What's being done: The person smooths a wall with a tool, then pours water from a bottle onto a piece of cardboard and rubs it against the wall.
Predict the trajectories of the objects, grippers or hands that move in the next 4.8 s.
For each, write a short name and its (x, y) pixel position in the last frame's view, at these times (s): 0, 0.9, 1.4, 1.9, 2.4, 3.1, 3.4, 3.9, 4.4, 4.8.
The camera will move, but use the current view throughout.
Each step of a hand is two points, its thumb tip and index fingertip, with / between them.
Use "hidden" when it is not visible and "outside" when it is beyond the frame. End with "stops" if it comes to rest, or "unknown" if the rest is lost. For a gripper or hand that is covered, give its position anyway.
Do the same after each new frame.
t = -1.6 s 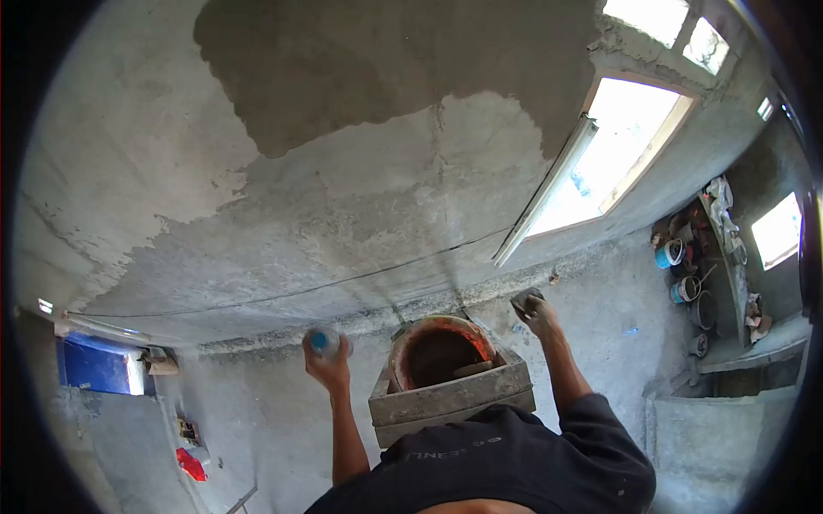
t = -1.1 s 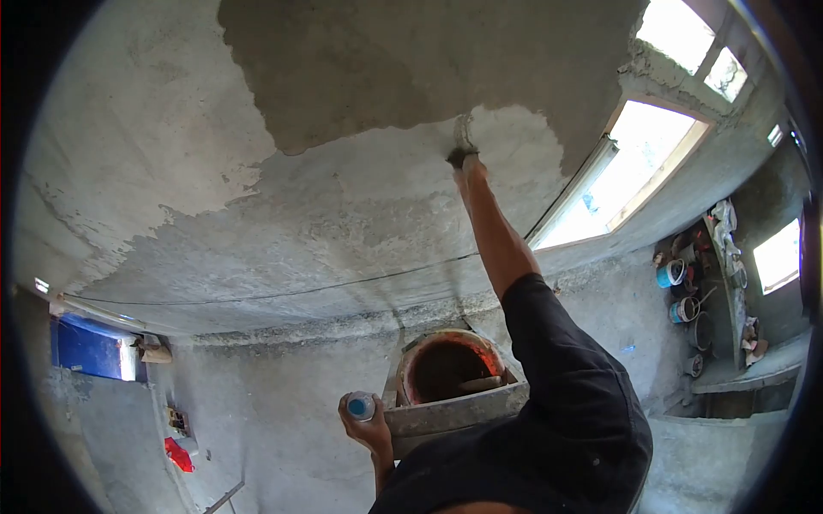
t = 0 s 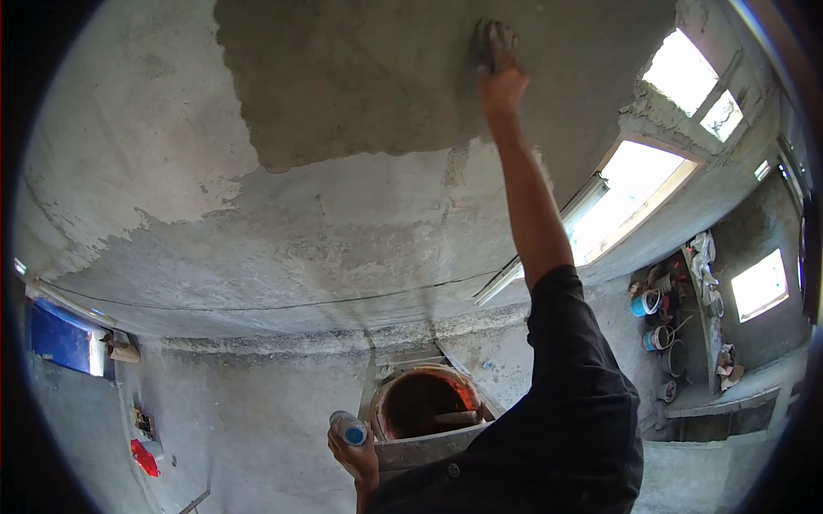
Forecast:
cement-stained cardboard piece: (492, 41) (486, 52) (471, 47) (471, 45) (492, 28) (438, 68) (506, 11) (505, 6) (492, 13) (441, 55)
right hand: (488, 64)/(496, 31) (482, 79)/(478, 38) (480, 79)/(463, 40) (465, 76)/(460, 34) (471, 59)/(474, 16) (437, 96)/(421, 63) (475, 42)/outside (493, 29)/outside (502, 47)/(485, 5) (459, 87)/(429, 56)

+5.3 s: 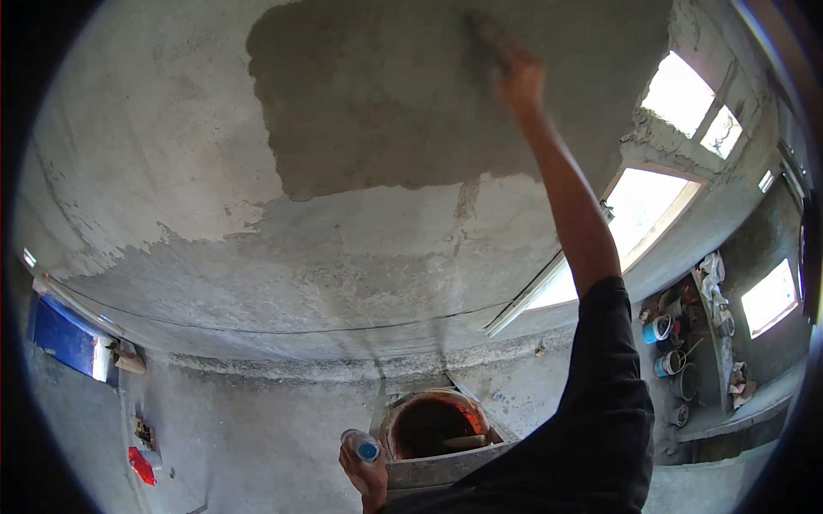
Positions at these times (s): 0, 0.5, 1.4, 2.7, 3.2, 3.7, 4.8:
cement-stained cardboard piece: (486, 37) (457, 82) (480, 54) (443, 74) (490, 44) (487, 65) (469, 124)
right hand: (493, 68)/(487, 38) (473, 112)/(455, 80) (481, 78)/(468, 45) (447, 101)/(430, 77) (487, 70)/(485, 33) (479, 93)/(479, 54) (479, 142)/(455, 125)

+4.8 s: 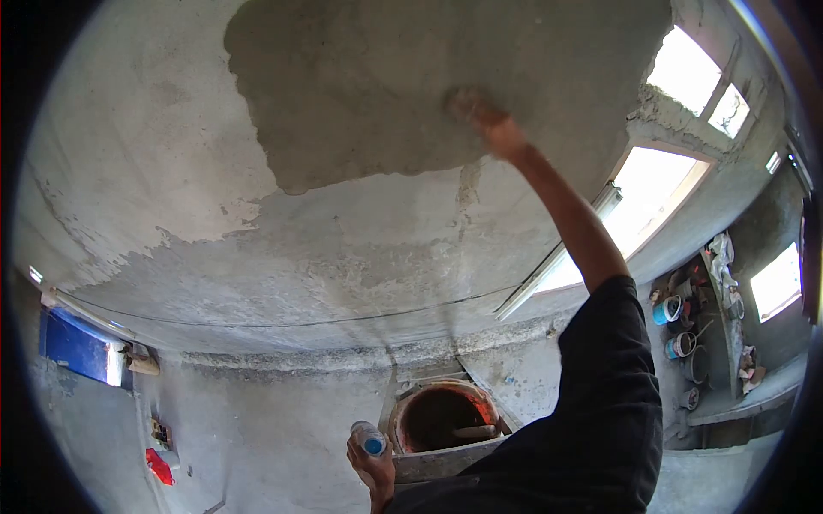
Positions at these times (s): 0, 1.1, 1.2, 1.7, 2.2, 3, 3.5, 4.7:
clear plastic bottle with blue cap: (368, 439) (369, 439) (369, 439) (368, 439) (368, 439) (367, 440) (369, 439) (498, 405)
cement-stained cardboard piece: (465, 105) (480, 82) (515, 43) (477, 70) (464, 110) (536, 20) (543, 16) (538, 386)
left hand: (384, 440)/(357, 433) (385, 441)/(357, 431) (385, 441)/(357, 432) (386, 440)/(358, 431) (386, 440)/(357, 432) (386, 439)/(357, 431) (386, 440)/(359, 431) (508, 415)/(517, 387)
right hand: (477, 124)/(450, 107) (488, 107)/(476, 70) (510, 69)/(517, 27) (488, 105)/(471, 71) (476, 131)/(453, 102) (530, 46)/(531, 9) (538, 47)/(540, 9) (549, 385)/(537, 373)

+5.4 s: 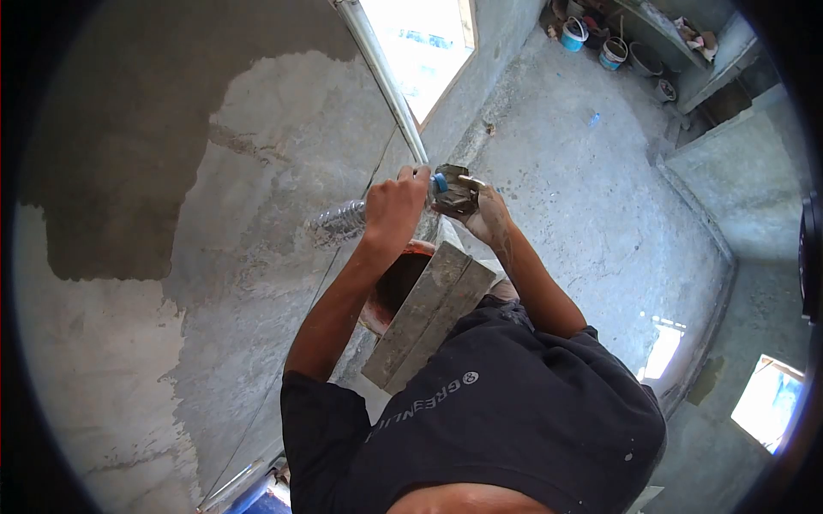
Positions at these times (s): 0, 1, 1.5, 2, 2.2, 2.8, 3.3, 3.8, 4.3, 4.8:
clear plastic bottle with blue cap: (379, 207) (395, 179) (316, 270) (304, 339) (316, 344) (340, 360) (347, 361) stops
cement-stained cardboard piece: (454, 190) (517, 188) (520, 206) (483, 215) (477, 215) (489, 180) (422, 169) (183, 102) (169, 76) (151, 107)
left hand: (409, 200)/(417, 179) (414, 189)/(397, 155) (326, 262)/(298, 249) (311, 329)/(285, 332) (327, 333)/(303, 338) (347, 351)/(322, 358) (353, 352)/(329, 361) (358, 348)/(332, 358) stops
right hand: (467, 178)/(449, 176) (509, 190)/(510, 175) (515, 222)/(515, 201) (499, 204)/(486, 209) (491, 197)/(474, 205) (481, 168)/(489, 170) (417, 171)/(413, 168) (171, 100)/(173, 99) (174, 87)/(163, 75) (171, 112)/(136, 120)

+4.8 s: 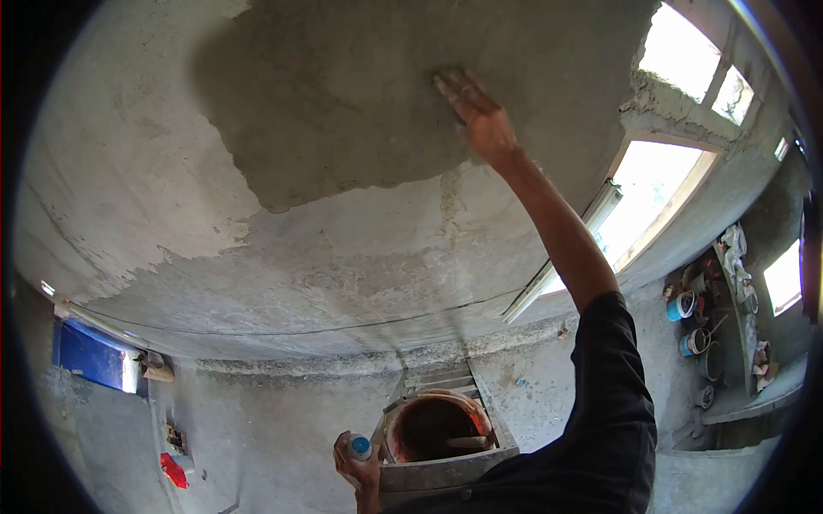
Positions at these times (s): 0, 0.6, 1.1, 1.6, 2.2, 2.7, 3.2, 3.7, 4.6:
clear plastic bottle with blue cap: (359, 447) (358, 446) (359, 446) (355, 448) (366, 411) (406, 413) (403, 422) (407, 428) (407, 432)
cement-stained cardboard piece: (454, 90) (474, 53) (464, 58) (452, 85) (472, 26) (455, 31) (456, 75) (454, 112) (483, 11)
left hand: (374, 447)/(348, 436) (372, 446)/(347, 435) (372, 446)/(348, 435) (368, 445)/(346, 436) (386, 405)/(352, 401) (428, 410)/(402, 395) (427, 419)/(401, 405) (429, 426)/(406, 413) (429, 430)/(404, 417)
right hand: (457, 117)/(435, 81) (473, 79)/(470, 35) (468, 89)/(452, 49) (462, 119)/(428, 93) (477, 63)/(464, 17) (463, 70)/(444, 25) (470, 105)/(445, 69) (461, 133)/(444, 101) (488, 37)/(476, 4)

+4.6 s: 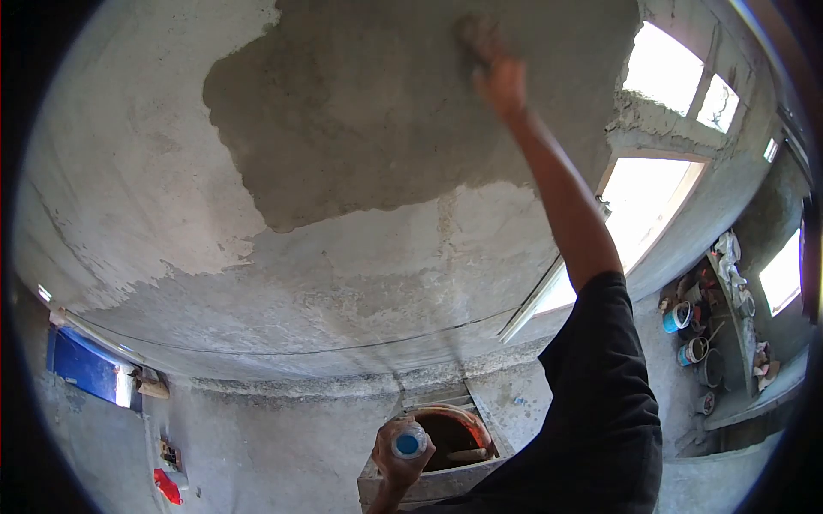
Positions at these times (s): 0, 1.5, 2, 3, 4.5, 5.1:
clear plastic bottle with blue cap: (409, 441) (394, 457) (368, 449) (373, 441) (383, 438) (380, 442)
cement-stained cardboard piece: (477, 42) (504, 368) (546, 73) (450, 120) (436, 104) (449, 110)
left hand: (431, 439)/(406, 426) (413, 454)/(392, 442) (386, 443)/(363, 433) (391, 435)/(367, 427) (403, 433)/(378, 423) (399, 435)/(375, 426)
right hand: (481, 67)/(471, 35) (508, 371)/(502, 354) (540, 83)/(549, 53) (479, 139)/(441, 115) (456, 132)/(419, 104) (470, 134)/(442, 106)

